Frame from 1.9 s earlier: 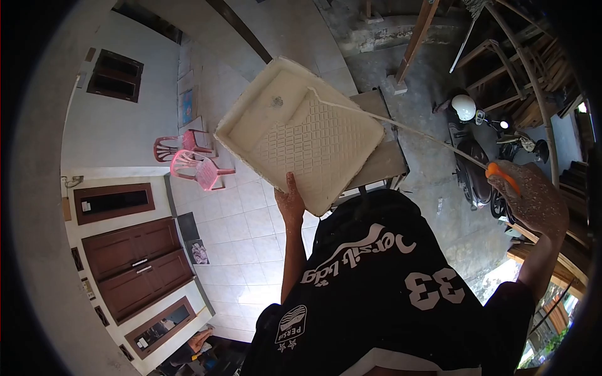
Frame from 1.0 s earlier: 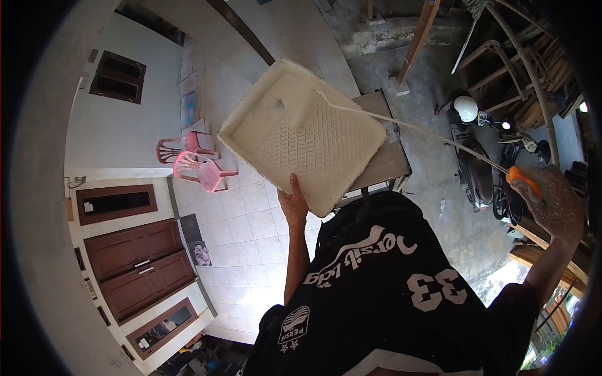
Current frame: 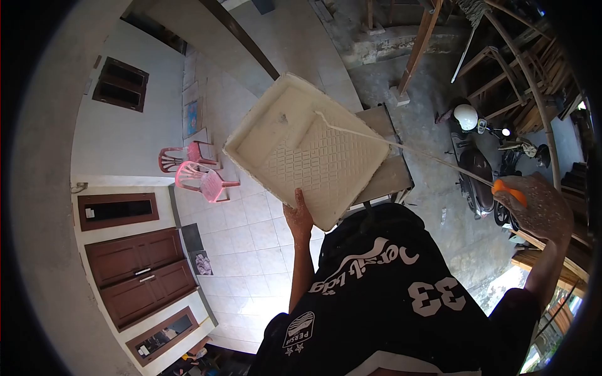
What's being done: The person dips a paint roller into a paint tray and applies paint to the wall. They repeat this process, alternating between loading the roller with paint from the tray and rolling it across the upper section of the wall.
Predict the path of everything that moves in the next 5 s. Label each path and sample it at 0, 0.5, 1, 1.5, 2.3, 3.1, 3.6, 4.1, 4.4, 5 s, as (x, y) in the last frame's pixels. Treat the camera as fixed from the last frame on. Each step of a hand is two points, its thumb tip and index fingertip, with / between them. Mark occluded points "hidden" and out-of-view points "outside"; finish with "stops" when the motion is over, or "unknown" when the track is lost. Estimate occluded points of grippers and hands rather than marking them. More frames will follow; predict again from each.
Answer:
long paint roller with orange handle: (414, 151) (414, 148) (417, 142) (415, 126) outside hidden hidden hidden hidden hidden
left hand: (298, 190)/(295, 189) (299, 190)/(292, 189) (299, 191)/(292, 189) (298, 190)/(293, 190) (300, 190)/(294, 192) (300, 191)/(293, 206) (300, 190)/(292, 203) (299, 190)/(292, 200) stops
right hand: (500, 198)/(507, 187) (502, 197)/(507, 191) (519, 187)/(522, 181) (535, 181)/(539, 168) (376, 2)/(389, 29) outside outside outside outside outside

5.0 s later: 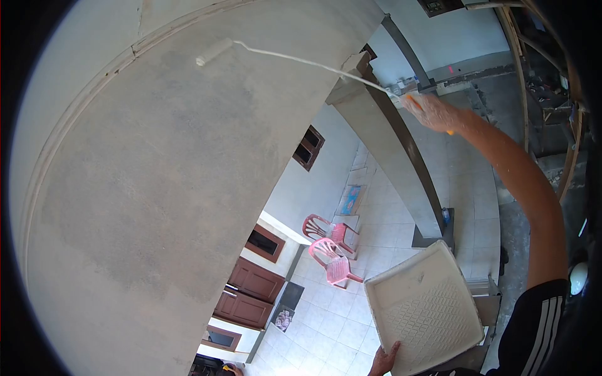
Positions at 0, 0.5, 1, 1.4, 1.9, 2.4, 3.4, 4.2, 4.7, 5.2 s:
long paint roller with orange handle: (325, 68) (346, 85) (371, 121) (376, 149) (367, 158) (382, 202) (366, 295) (365, 293) (358, 296) (379, 245)
right hand: (424, 116)/(409, 103) (432, 137)/(430, 128) (449, 170)/(444, 158) (454, 210)/(445, 198) (442, 253)/(426, 231) (424, 291)/(421, 284) (401, 363)/(402, 373) outside (410, 360)/(395, 371) (422, 291)/(412, 297)

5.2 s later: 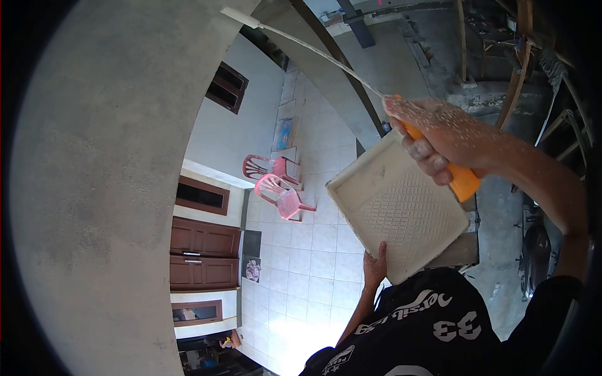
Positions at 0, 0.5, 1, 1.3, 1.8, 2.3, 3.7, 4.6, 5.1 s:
paint-coated roller tray: (397, 206) (387, 208) (390, 209) (387, 217) (389, 212) (398, 214) (399, 211) stops
long paint roller with orange handle: (346, 70) (337, 124) (346, 149) (348, 121) (340, 111) (334, 73) (322, 41) (332, 26) (301, 20)
right hand: (417, 107)/(403, 136) (412, 156)/(384, 193) (423, 196)/(401, 228) (410, 149)/(397, 186) (410, 161)/(405, 199) (386, 99)/(389, 144) (375, 79)/(402, 123) (372, 54)/(391, 85) (320, 40)/(338, 60)

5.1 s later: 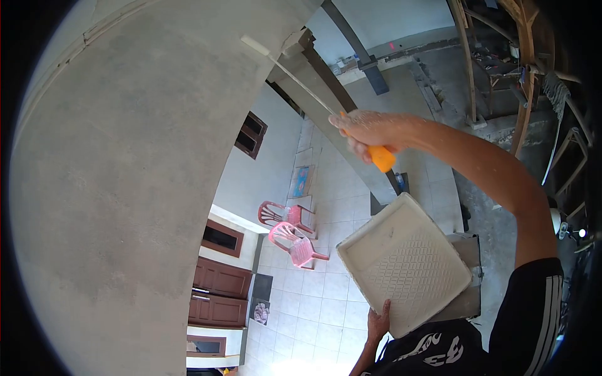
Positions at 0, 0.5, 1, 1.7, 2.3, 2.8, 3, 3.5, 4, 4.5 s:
long paint roller with orange handle: (314, 96) (319, 89) (334, 126) (327, 123) (322, 102) (328, 135) (324, 127) (331, 134) (332, 133) (314, 124)
right hand: (331, 118)/(348, 137) (336, 113)/(353, 132) (368, 163)/(384, 182) (347, 151)/(362, 175) (336, 128)/(359, 147) (359, 182)/(367, 201) (350, 163)/(361, 188) (354, 163)/(370, 183) (369, 173)/(380, 191) (380, 193)/(391, 205)

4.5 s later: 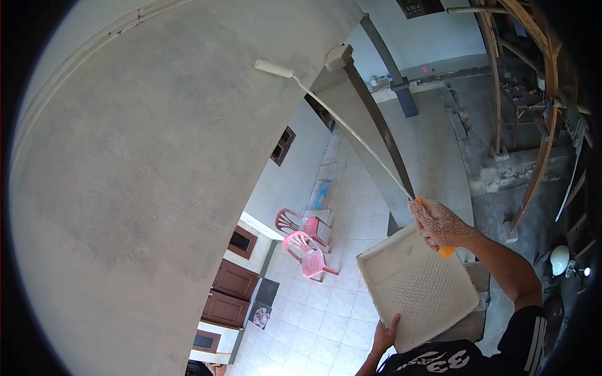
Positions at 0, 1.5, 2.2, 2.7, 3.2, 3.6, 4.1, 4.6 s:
long paint roller with orange handle: (359, 140) (319, 83) (318, 92) (300, 67) (289, 110) (242, 86) (210, 68) (215, 54)
right hand: (410, 209)/(418, 222) (384, 182)/(386, 148) (375, 170)/(384, 168) (371, 128)/(389, 152) (372, 203)/(385, 224) (292, 155)/(341, 198) (257, 168)/(316, 163) (292, 167)/(334, 152)

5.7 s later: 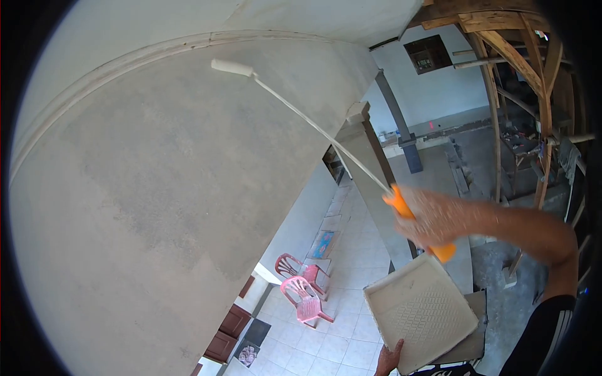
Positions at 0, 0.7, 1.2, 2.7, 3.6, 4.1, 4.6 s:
long paint roller with orange handle: (340, 148) (342, 201) (356, 230) (476, 305) (490, 307) (498, 310) (491, 307)
right hand: (398, 241)/(414, 236) (414, 287)/(416, 278) (430, 317)/(434, 310) (521, 328)/(529, 319) (537, 328)/(545, 315) (546, 325)/(554, 311) (535, 326)/(543, 314)

